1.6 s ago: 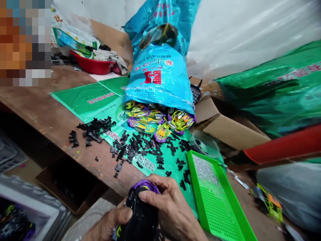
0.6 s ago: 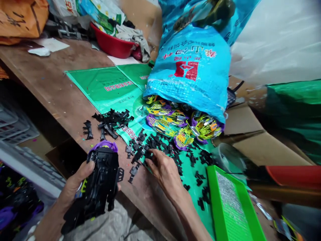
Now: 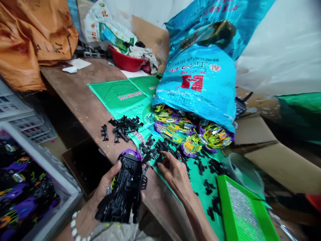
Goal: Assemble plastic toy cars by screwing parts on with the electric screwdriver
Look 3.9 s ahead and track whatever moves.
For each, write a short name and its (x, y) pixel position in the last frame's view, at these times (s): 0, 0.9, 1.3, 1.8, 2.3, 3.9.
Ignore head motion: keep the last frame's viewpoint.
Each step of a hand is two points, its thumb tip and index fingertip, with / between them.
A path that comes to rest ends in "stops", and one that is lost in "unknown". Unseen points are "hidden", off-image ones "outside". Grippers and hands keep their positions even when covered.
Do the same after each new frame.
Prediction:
black and purple toy car: (124, 187) (114, 185) (111, 182) (120, 182) (126, 190) (168, 235)
small black plastic clip: hidden hidden (136, 135) (154, 149) (158, 161) hidden
left hand: (117, 163)/(136, 179) (109, 163)/(130, 176) (106, 160)/(125, 168) (116, 158)/(135, 171) (121, 167)/(141, 182) (153, 233)/(168, 216)
right hand: (162, 164)/(160, 154) (140, 138)/(134, 136) (139, 135)/(136, 137) (159, 153)/(156, 149) (164, 161)/(165, 159) (172, 226)/(167, 219)

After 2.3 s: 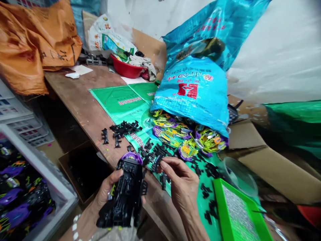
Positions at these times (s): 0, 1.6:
black and purple toy car: (125, 192) (166, 237)
left hand: (121, 170)/(141, 185) (151, 236)/(166, 219)
right hand: (163, 163)/(163, 162) (170, 227)/(165, 221)

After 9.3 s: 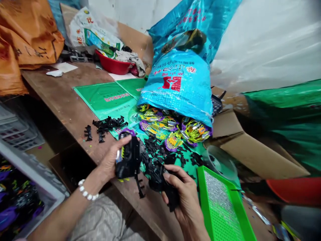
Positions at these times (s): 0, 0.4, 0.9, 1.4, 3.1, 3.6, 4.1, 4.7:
black and purple toy car: (127, 156) (96, 159) (92, 167) (117, 188) outside outside outside outside
bunch of black plastic bumper plates: (163, 184) (134, 163) (128, 154) stops
black plastic bumper plate: hidden hidden (125, 145) (139, 159) outside outside outside outside
left hand: (131, 137)/(137, 144) (97, 141)/(100, 142) (95, 151)/(101, 155) (121, 163)/(134, 163) outside unknown
right hand: (165, 173)/(166, 169) (123, 160)/(118, 151) (128, 143)/(128, 138) (140, 164)/(142, 156) outside outside/(186, 240) outside/(175, 240) outside

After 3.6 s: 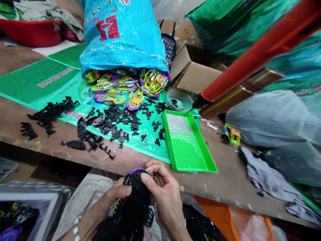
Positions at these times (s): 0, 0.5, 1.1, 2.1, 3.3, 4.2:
black and purple toy car: (130, 209) (132, 212) outside outside outside outside
black plastic bumper plate: (137, 178) (136, 181) (130, 209) (137, 219) (134, 216) (133, 215)
right hand: (144, 173)/(148, 169) (142, 176)/(141, 174) (135, 206)/(135, 203) (135, 228)/(135, 222) (137, 219)/(138, 228) (139, 219)/(133, 220)

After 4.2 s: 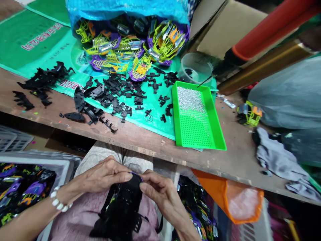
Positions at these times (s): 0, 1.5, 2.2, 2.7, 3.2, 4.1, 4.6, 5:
black and purple toy car: (122, 208) (127, 216) (133, 199) (139, 188) (128, 148) (130, 117) (136, 120) (138, 123)
black plastic bumper plate: (134, 181) (143, 184) (150, 165) (157, 156) (137, 116) (131, 90) (139, 95) (141, 99)
right hand: (141, 185)/(135, 185) (149, 191)/(147, 180) (159, 169)/(151, 160) (167, 163)/(160, 152) (170, 129)/(163, 124) (161, 123)/(154, 121) (144, 143)/(134, 136) (145, 144)/(132, 137)

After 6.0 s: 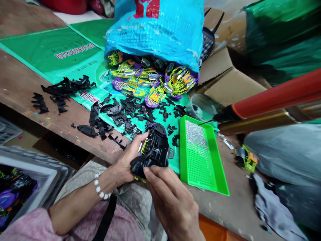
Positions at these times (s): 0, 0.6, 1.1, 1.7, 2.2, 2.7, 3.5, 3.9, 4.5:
black and purple toy car: (152, 153) (151, 161) (155, 177) (160, 179) (162, 177) (164, 177) (159, 178) stops
black plastic bumper plate: (158, 131) (161, 134) (168, 147) (170, 153) (172, 158) (172, 159) (171, 154) (172, 152) (172, 151)
right hand: (153, 182)/(143, 171) (181, 162)/(180, 160) (173, 160)/(170, 159) (175, 159)/(172, 164) (178, 165)/(175, 166) (184, 167)/(177, 166) (182, 163)/(170, 168) (185, 165)/(172, 162) (181, 158)/(175, 171)

